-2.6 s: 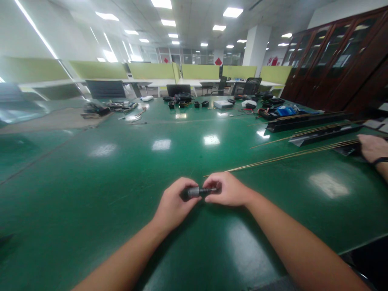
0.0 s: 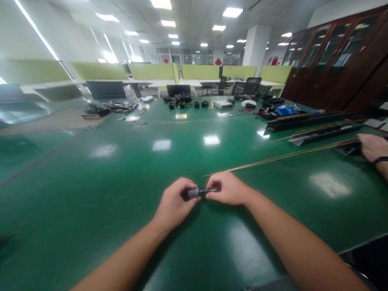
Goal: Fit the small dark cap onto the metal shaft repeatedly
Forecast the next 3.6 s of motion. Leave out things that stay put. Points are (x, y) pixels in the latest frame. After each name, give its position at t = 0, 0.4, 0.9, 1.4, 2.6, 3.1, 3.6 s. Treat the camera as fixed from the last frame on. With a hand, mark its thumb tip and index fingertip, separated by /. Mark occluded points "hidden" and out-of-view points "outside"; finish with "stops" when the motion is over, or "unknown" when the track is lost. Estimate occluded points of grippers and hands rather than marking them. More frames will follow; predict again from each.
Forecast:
metal shaft with grey wheel: (194, 193) (193, 192) (192, 192) (191, 191) hidden hidden outside
right hand: (208, 197)/(209, 194) (208, 197)/(210, 193) (209, 195)/(211, 191) (210, 194)/(213, 190) (209, 197)/(211, 193) (208, 199)/(210, 195) (204, 205)/(206, 200)

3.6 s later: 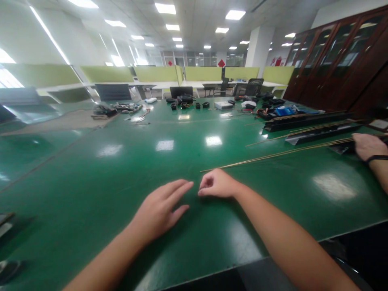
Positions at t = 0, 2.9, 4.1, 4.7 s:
metal shaft with grey wheel: (7, 270) (116, 186) (195, 178) (196, 176)
left hand: (182, 205)/(189, 187) (126, 189)/(126, 181) (202, 185)/(201, 176) (204, 185)/(202, 178)

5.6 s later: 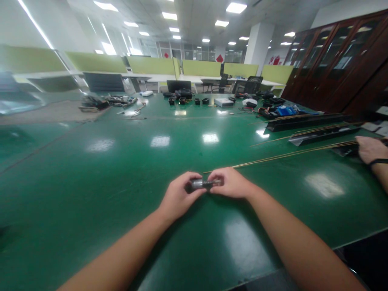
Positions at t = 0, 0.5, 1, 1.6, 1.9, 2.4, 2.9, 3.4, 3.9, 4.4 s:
left hand: (204, 189)/(202, 179) (203, 189)/(201, 187) (204, 190)/(200, 185) (205, 191)/(201, 186) (205, 191)/(200, 185) (204, 190)/(200, 185) (204, 190)/(200, 185) (203, 190)/(200, 184) (202, 189)/(199, 184) (200, 187)/(198, 182)

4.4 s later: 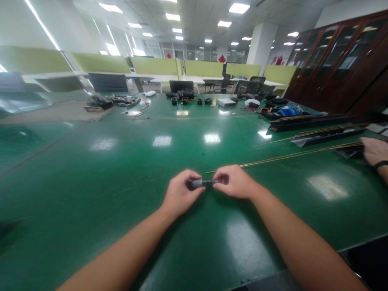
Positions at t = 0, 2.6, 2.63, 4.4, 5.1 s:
metal shaft with grey wheel: (198, 184) outside outside hidden hidden
left hand: (203, 187)/(200, 181) (145, 222)/(147, 212) (157, 220)/(161, 209) unknown
right hand: (216, 186)/(215, 185) (208, 202)/(207, 197) (208, 203)/(207, 197) (208, 210)/(208, 203) (209, 211)/(206, 202)

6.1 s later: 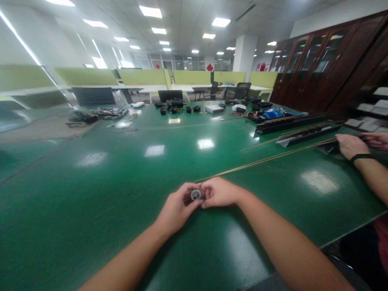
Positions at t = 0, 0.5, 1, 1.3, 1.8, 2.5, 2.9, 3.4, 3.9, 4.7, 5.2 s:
left hand: (201, 202)/(200, 190) (199, 202)/(199, 194) (200, 199)/(200, 190) (198, 199)/(198, 190) (198, 199)/(199, 189) (195, 196)/(192, 186) (198, 197)/(195, 190) (197, 196)/(196, 188) (199, 197)/(196, 189) (200, 199)/(197, 192) (200, 200)/(196, 192)
right hand: (202, 211)/(204, 202) (202, 211)/(204, 202) (201, 210)/(202, 202) (201, 208)/(201, 201) (201, 209)/(201, 201) (206, 195)/(199, 186) (204, 197)/(198, 191) (204, 195)/(197, 189) (203, 194)/(199, 192) (203, 196)/(201, 195) (203, 197)/(202, 195)

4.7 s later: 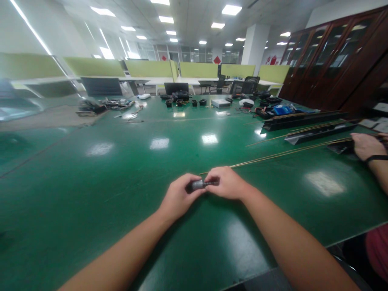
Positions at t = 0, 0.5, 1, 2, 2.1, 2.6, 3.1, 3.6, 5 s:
right hand: (208, 187)/(206, 186) (208, 188)/(206, 187) (209, 188)/(207, 187) (211, 185)/(211, 183) (212, 185)/(212, 183) (214, 184)/(213, 181) (215, 183)/(214, 181) stops

